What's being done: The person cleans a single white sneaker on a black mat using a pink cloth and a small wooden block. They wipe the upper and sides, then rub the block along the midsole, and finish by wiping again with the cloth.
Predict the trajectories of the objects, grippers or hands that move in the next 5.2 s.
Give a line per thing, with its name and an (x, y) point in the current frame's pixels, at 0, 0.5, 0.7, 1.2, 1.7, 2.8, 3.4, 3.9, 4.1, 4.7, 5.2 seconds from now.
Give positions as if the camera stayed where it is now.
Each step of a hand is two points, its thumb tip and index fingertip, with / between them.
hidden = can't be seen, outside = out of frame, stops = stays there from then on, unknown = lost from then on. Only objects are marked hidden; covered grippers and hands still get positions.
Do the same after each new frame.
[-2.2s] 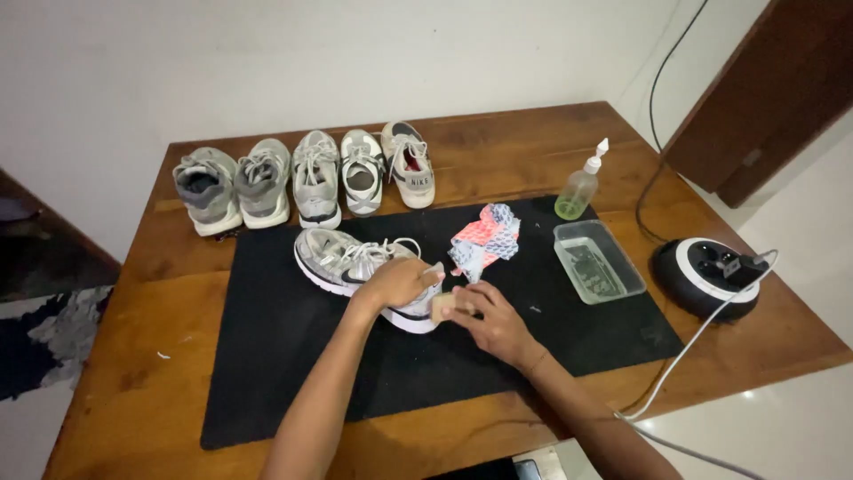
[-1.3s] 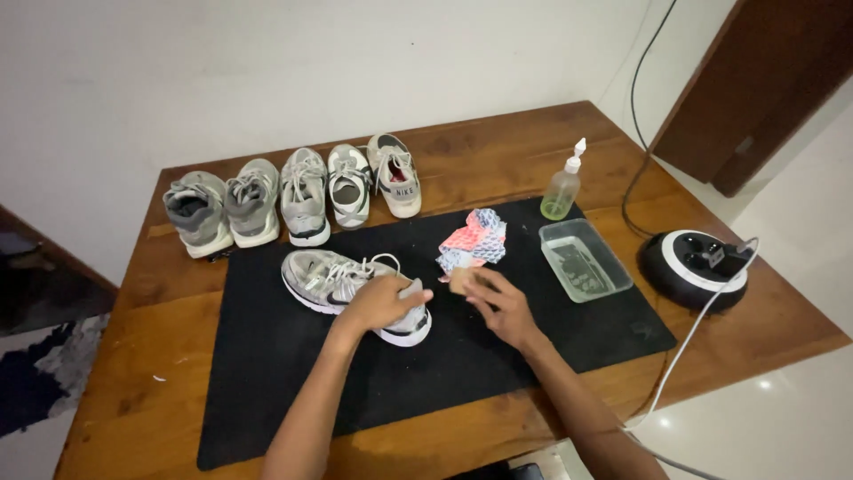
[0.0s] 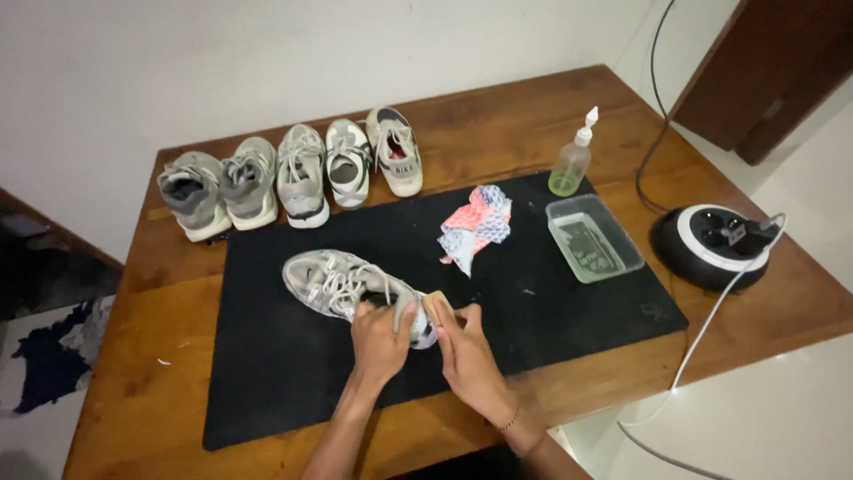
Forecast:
small wooden block brush: (437, 315) (444, 316) (439, 303) (446, 324) (445, 329) (435, 294) (516, 298) (532, 264) (534, 266) (542, 272) (542, 272)
pink and blue patterned cloth: (476, 227) (476, 227) (476, 227) (476, 227) (476, 227) (476, 227) (476, 227) (476, 227) (476, 227) (449, 238) (450, 309)
left hand: (414, 306)/(402, 332) (421, 311)/(410, 334) (420, 313)/(410, 338) (423, 311)/(414, 335) (429, 308)/(415, 333) (424, 310)/(412, 335) (430, 314)/(412, 329) (429, 312)/(414, 323) (431, 313)/(415, 325) (430, 314)/(418, 327) (427, 302)/(418, 325)
right hand: (441, 332)/(436, 300) (441, 332)/(446, 293) (438, 319)/(442, 283) (445, 340)/(449, 302) (447, 346)/(452, 309) (440, 300)/(443, 272) (529, 301)/(530, 270) (527, 271)/(537, 250) (501, 231)/(513, 206) (459, 236)/(465, 218) (456, 328)/(453, 334)

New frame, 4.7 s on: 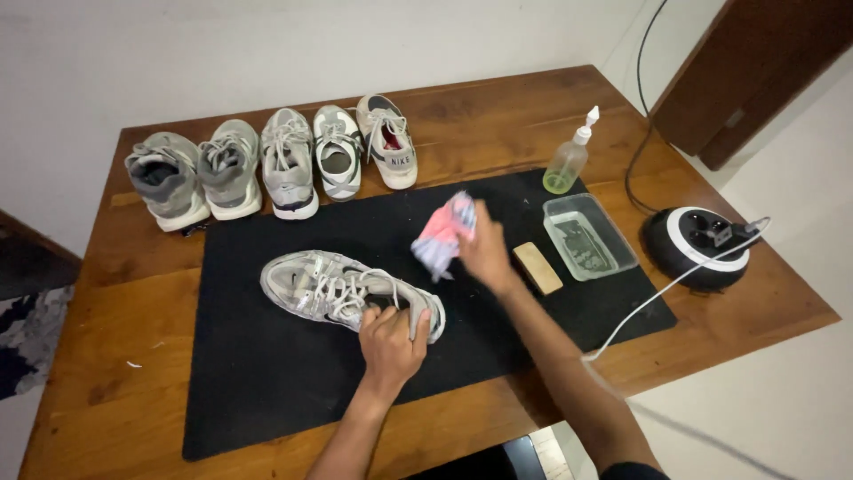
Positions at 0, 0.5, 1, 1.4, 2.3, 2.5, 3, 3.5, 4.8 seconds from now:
white and silver sneaker with black swoosh: (349, 293) (352, 291) (356, 288) (363, 292) (365, 321) stops
pink and blue patterned cloth: (445, 233) (446, 306) (438, 346) (476, 371) (456, 320) (449, 322) (429, 387) (467, 288) (479, 314)
left hand: (431, 312)/(416, 326) (429, 300)/(418, 324) (432, 292)/(420, 312) (430, 340)/(399, 322) (459, 287)/(424, 313) (455, 280)/(421, 309) (456, 279)/(419, 302) (458, 279)/(429, 302) (456, 276)/(431, 299)
right hand: (456, 232)/(462, 213) (453, 326)/(449, 332) (458, 396)/(443, 336) (506, 366)/(489, 356) (443, 332)/(474, 280) (451, 340)/(465, 289) (442, 399)/(435, 363) (460, 270)/(446, 270) (487, 290)/(479, 273)

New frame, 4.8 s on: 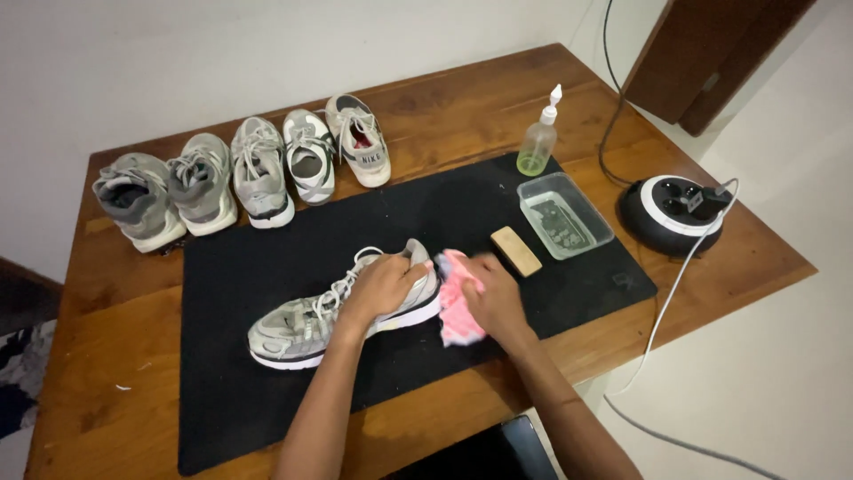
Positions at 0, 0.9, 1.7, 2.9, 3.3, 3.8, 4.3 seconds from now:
pink and blue patterned cloth: (460, 300) (448, 298) (456, 265) (433, 322) (446, 379) (467, 187) (450, 205)
left hand: (429, 264)/(409, 290) (432, 259)/(412, 285) (431, 262)/(412, 290) (434, 260)/(401, 291) (438, 270)/(404, 296) (439, 276)/(413, 301) (441, 282)/(414, 305)
right hand: (464, 276)/(455, 260) (444, 280)/(432, 260) (457, 245)/(434, 228) (421, 346)/(431, 316) (423, 344)/(439, 369) (463, 175)/(460, 166) (491, 232)/(494, 210)

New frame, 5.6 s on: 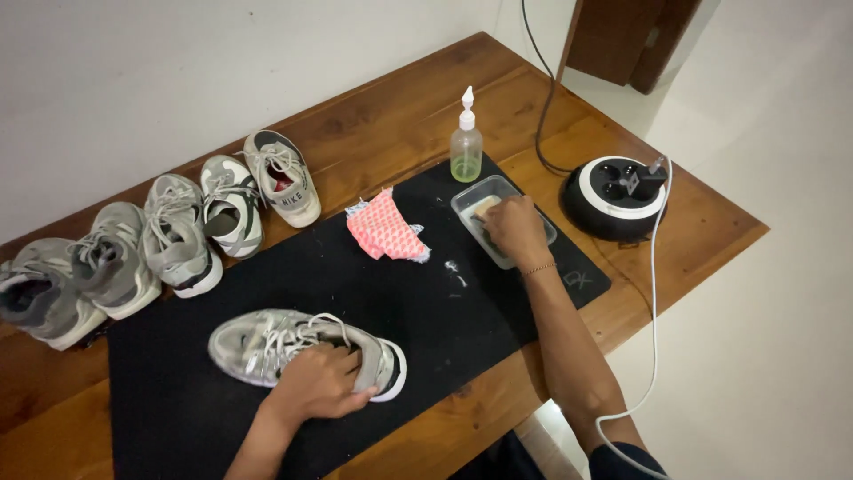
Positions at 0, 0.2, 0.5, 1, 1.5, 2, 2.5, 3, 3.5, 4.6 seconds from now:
white and silver sneaker with black swoosh: (307, 353) (313, 350) (311, 347) (319, 357) (293, 372) (307, 337) (294, 340) (287, 342) (284, 340) (296, 329)
small wooden block brush: (488, 212) (487, 213) (487, 211) (493, 193) (490, 188) (490, 192) (495, 202) (320, 357) (334, 394) (332, 357)
left hand: (377, 388)/(352, 376) (369, 402)/(346, 386) (387, 380)/(361, 381) (342, 434)/(350, 427) (312, 435)/(309, 442) (293, 398)/(296, 394) (289, 400)/(274, 391) (278, 390)/(270, 397) (271, 389)/(271, 400) (267, 380)/(273, 394)
right hand: (494, 217)/(501, 235) (487, 217)/(497, 233) (489, 220)/(487, 212) (489, 204)/(489, 195) (492, 201)/(485, 189) (493, 202)/(485, 192) (490, 205)/(487, 200) (302, 377)/(320, 383) (345, 411)/(324, 418) (317, 388)/(330, 369)

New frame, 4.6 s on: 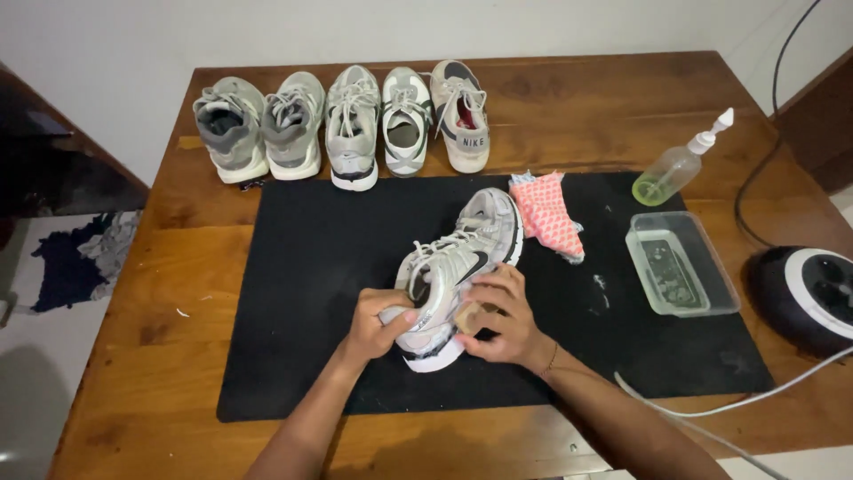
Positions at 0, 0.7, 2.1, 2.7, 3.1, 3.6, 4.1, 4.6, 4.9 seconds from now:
small wooden block brush: (473, 316) (487, 299) (473, 312) (495, 277) (502, 289) (481, 282) (449, 325) (436, 349) (434, 346)
left hand: (417, 308)/(410, 323) (414, 311)/(407, 324) (408, 310)/(402, 317) (404, 310)/(397, 318) (399, 306)/(388, 319) (402, 304)/(402, 309) (400, 304)/(400, 308) (400, 307)/(391, 316) (400, 307)/(393, 317)
right hand: (454, 339)/(470, 327) (467, 322)/(473, 306) (454, 333)/(465, 317) (475, 297)/(484, 291) (482, 291)/(495, 276) (462, 301)/(466, 277) (434, 359)/(418, 324) (425, 392)/(410, 353) (423, 375)/(412, 344)

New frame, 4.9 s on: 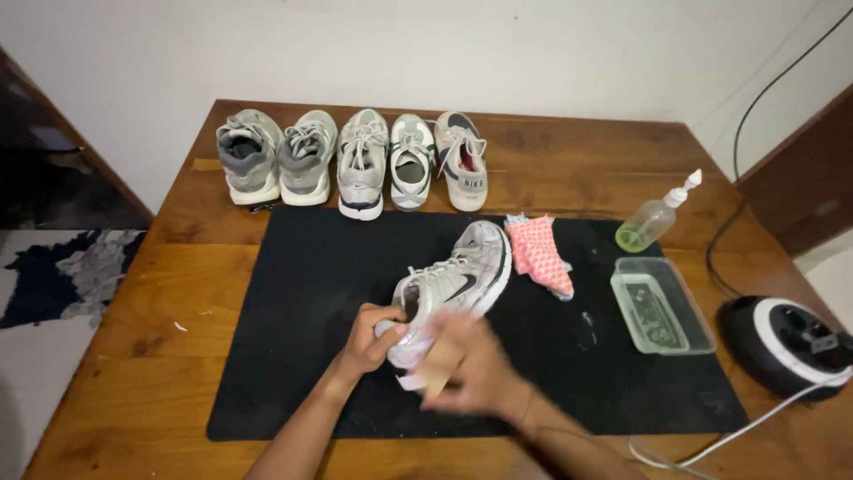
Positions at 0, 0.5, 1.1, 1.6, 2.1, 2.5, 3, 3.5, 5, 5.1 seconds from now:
small wooden block brush: (437, 364) (466, 324) (474, 321) (427, 389) (459, 325) (433, 364) (450, 343) (426, 378) (440, 369) (458, 341)
left hand: (407, 324)/(398, 335) (408, 324)/(401, 335) (411, 325)/(409, 326) (410, 328)/(402, 335) (407, 327)/(409, 336) (410, 331)/(412, 337) (413, 328)/(415, 335) (410, 324)/(422, 334) (384, 312)/(410, 320) (390, 314)/(414, 325)
right hand: (424, 394)/(417, 361) (445, 360)/(442, 326) (459, 371)/(456, 354) (420, 417)/(418, 382) (436, 357)/(440, 335) (426, 383)/(422, 364) (423, 384)/(423, 371) (407, 406)/(404, 397) (427, 401)/(420, 379) (438, 378)/(432, 352)

